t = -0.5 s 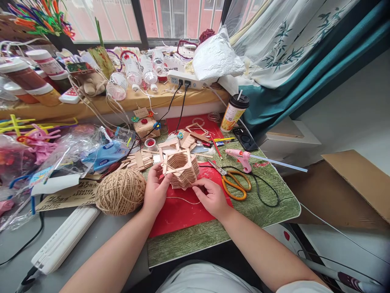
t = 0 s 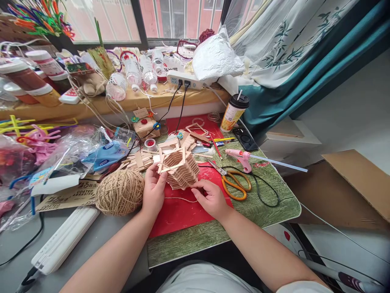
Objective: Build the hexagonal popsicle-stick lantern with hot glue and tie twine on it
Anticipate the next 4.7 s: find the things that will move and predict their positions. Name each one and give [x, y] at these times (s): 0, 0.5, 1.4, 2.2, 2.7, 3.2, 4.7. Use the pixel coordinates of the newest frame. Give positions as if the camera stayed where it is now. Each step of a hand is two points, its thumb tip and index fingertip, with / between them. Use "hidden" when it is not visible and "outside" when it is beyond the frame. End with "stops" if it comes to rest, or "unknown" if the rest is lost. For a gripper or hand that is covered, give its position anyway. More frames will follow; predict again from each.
loose length of twine: [185, 199] [184, 199] [192, 194] [195, 213] [203, 220] [202, 220] [195, 220]
left hand: [166, 171]/[160, 163] [176, 177]/[166, 164] [181, 193]/[180, 183] [195, 226]/[206, 233] [181, 187]/[158, 164] [181, 185]/[171, 162] [183, 185]/[166, 169]
right hand: [193, 190]/[190, 189] [190, 191]/[189, 189] [203, 189]/[203, 185] [177, 205]/[183, 210] [209, 166]/[208, 167] [196, 175]/[198, 164] [199, 184]/[194, 183]

